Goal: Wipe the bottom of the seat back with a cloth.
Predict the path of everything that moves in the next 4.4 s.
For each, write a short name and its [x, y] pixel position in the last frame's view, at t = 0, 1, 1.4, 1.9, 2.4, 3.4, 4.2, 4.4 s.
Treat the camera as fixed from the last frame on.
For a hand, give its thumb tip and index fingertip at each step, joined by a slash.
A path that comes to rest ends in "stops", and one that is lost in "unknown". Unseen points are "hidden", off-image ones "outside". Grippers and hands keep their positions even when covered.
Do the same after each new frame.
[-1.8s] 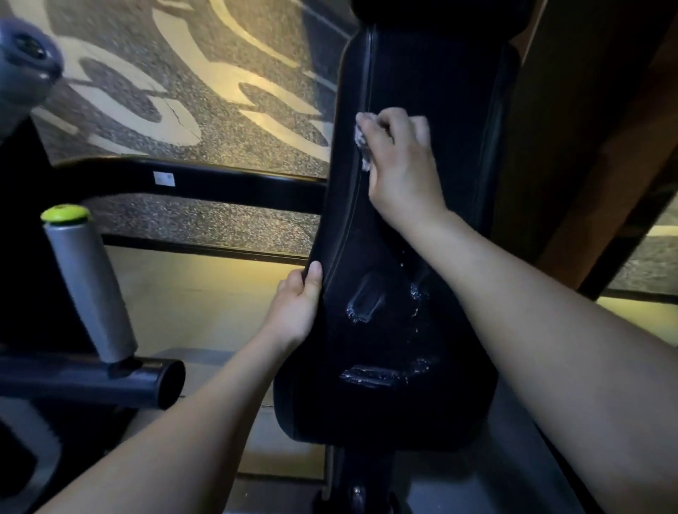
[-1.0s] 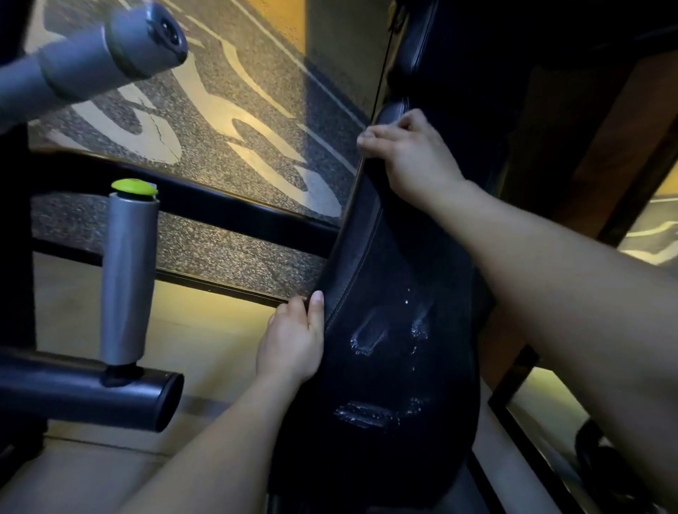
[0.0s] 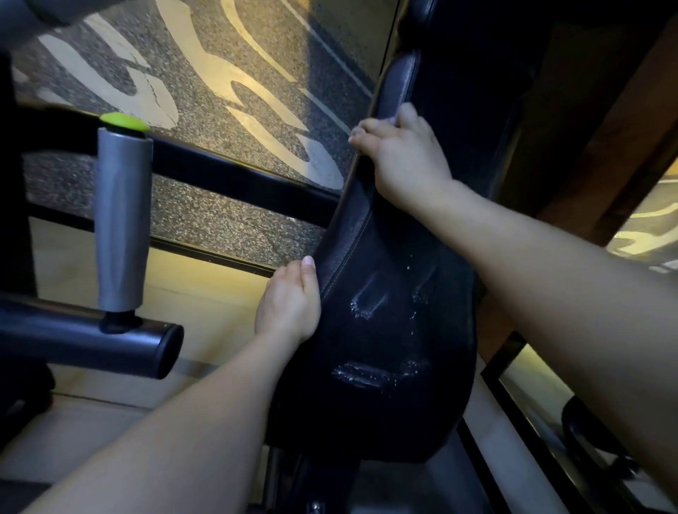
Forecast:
crumpled white cloth: [360, 131] [337, 210] [337, 215] [338, 222] [338, 230] [411, 209] [443, 194] [483, 212]
left hand: [305, 258]/[306, 268] [285, 279]/[292, 282] [269, 302]/[283, 308] [269, 299]/[282, 308] [269, 299]/[279, 309] [355, 216]/[333, 214] [355, 222]/[332, 219] [355, 218]/[330, 213]
right hand: [375, 147]/[356, 135] [352, 218]/[332, 210] [340, 221]/[320, 223] [337, 245]/[309, 248] [359, 246]/[329, 232] [429, 230]/[414, 211] [461, 217]/[445, 203] [487, 219]/[494, 196]

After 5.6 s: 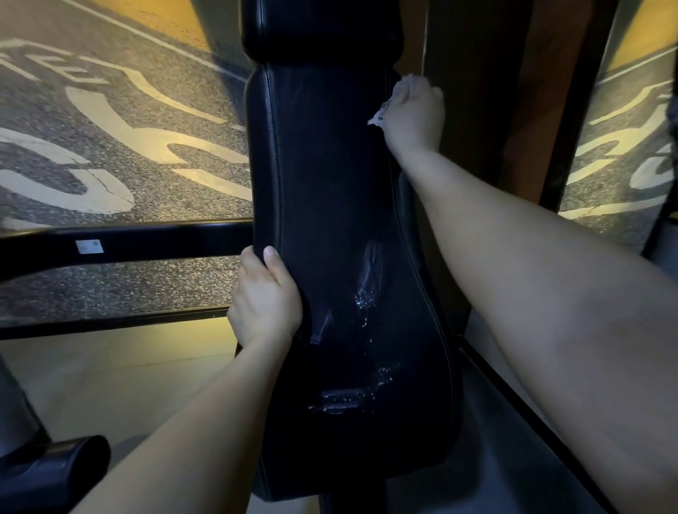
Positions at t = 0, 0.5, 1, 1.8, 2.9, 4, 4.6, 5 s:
crumpled white cloth: [388, 106] [409, 234] [417, 229] [412, 251] [381, 271] [365, 290] [377, 276] [374, 237]
right hand: [412, 86]/[401, 96] [425, 219]/[422, 237] [413, 226]/[413, 223] [411, 246]/[421, 249] [396, 278]/[388, 256] [397, 300]/[370, 291] [409, 283]/[386, 278] [397, 253]/[383, 240]

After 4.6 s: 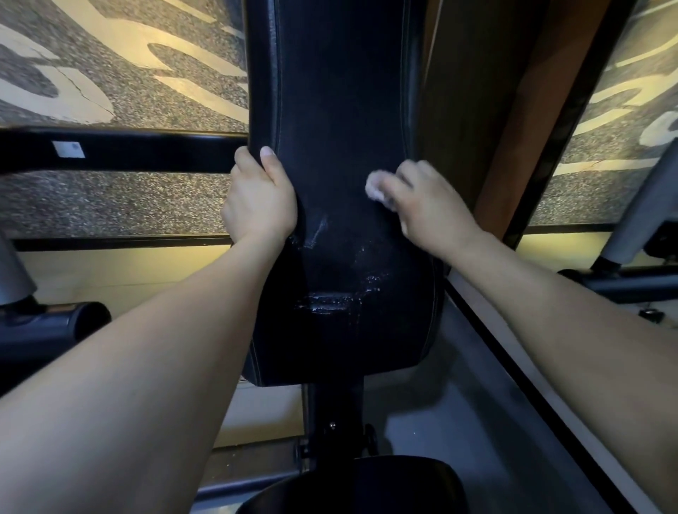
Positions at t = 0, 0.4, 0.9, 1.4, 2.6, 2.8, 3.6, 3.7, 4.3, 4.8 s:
crumpled white cloth: [376, 187] [377, 144] [378, 139] [342, 120] [385, 181] [409, 192] [442, 248] [435, 219] [447, 292] [421, 268]
left hand: [261, 150]/[244, 151] [265, 150]/[246, 152] [263, 149]/[245, 150] [264, 150]/[246, 152] [263, 158]/[243, 156] [244, 208]/[225, 204] [249, 219]/[234, 215] stops
right hand: [408, 195]/[385, 189] [399, 163]/[386, 149] [391, 161]/[380, 145] [359, 147]/[343, 131] [408, 191]/[392, 175] [424, 209]/[412, 184] [447, 242]/[446, 247] [439, 213]/[438, 217] [451, 291]/[451, 297] [427, 285]/[433, 266]

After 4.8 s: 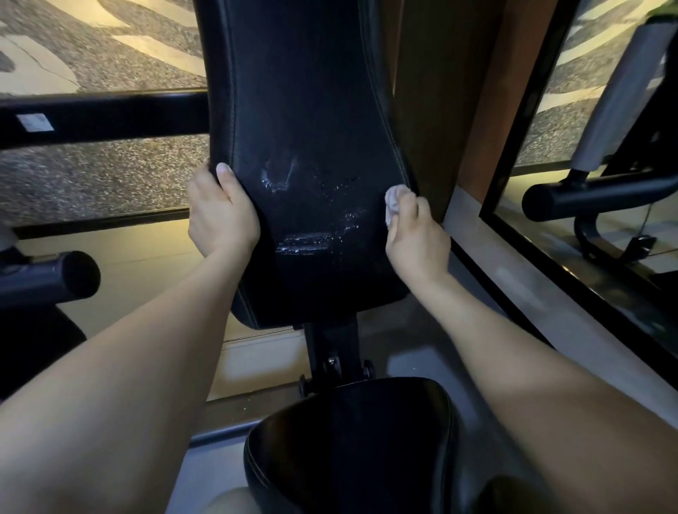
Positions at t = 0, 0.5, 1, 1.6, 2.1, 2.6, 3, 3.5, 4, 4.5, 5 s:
crumpled white cloth: [394, 201] [386, 201] [364, 215] [350, 222] [351, 186] [352, 140] [341, 142] [319, 135] [284, 174] [271, 205] [265, 210]
right hand: [401, 217]/[406, 198] [393, 218]/[398, 200] [375, 234]/[376, 211] [378, 236]/[365, 219] [376, 198]/[365, 187] [376, 157]/[366, 137] [368, 156]/[357, 141] [348, 154]/[332, 137] [315, 186]/[296, 178] [297, 208]/[276, 204] [286, 205]/[270, 206]

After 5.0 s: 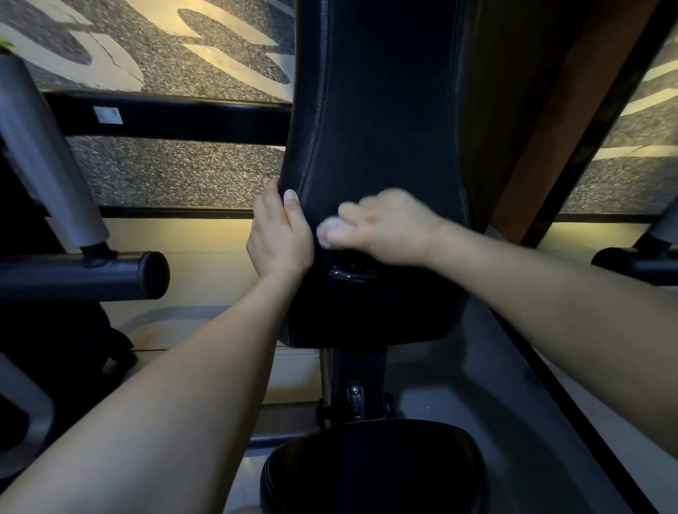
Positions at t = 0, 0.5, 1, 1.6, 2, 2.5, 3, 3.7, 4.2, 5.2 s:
crumpled white cloth: [329, 232] [326, 145] [324, 107] [323, 138] [303, 136] [286, 125] [275, 108] [254, 264] [264, 262] [285, 259]
left hand: [285, 193]/[271, 180] [278, 200]/[270, 184] [275, 203]/[269, 185] [263, 215]/[273, 193] [268, 229]/[264, 222] [264, 242]/[262, 230] [260, 242]/[260, 232] [270, 301]/[263, 278] [236, 331]/[244, 307] [267, 300]/[261, 265]
right hand: [351, 230]/[335, 229] [353, 158]/[336, 144] [351, 131]/[335, 113] [350, 156]/[336, 135] [316, 137]/[314, 129] [291, 122]/[300, 114] [283, 109]/[288, 99] [275, 266]/[267, 260] [268, 313]/[268, 307] [298, 261]/[284, 250]

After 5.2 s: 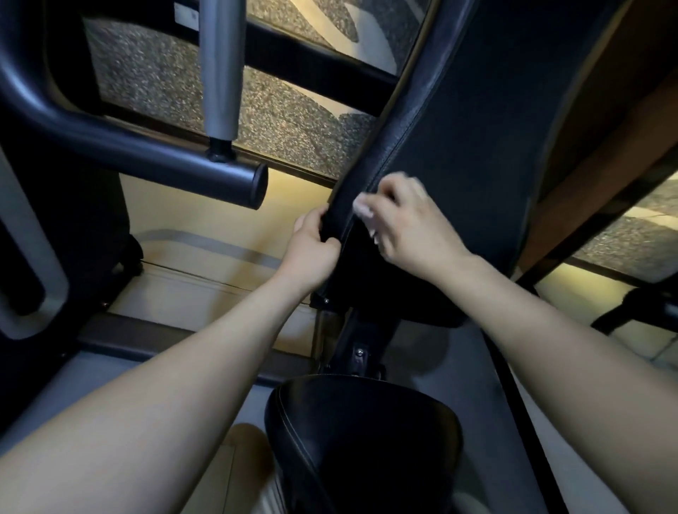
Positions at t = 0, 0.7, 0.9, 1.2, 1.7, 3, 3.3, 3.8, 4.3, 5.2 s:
crumpled white cloth: [364, 210] [429, 189] [428, 189] [423, 192] [415, 181] [423, 227] [439, 233] [459, 242] [443, 267] [445, 287]
left hand: [335, 243]/[332, 210] [360, 229]/[354, 176] [360, 228]/[353, 175] [359, 229]/[354, 176] [358, 229]/[351, 177] [360, 239]/[343, 186] [364, 239]/[344, 188] [372, 248]/[346, 191] [370, 249]/[336, 197] [365, 253]/[320, 217]
right hand: [377, 216]/[366, 201] [422, 187]/[434, 159] [441, 186]/[432, 163] [409, 220]/[428, 168] [422, 192]/[426, 182] [434, 247]/[436, 227] [450, 248]/[452, 231] [470, 259]/[474, 238] [449, 289]/[454, 265] [448, 305]/[456, 288]

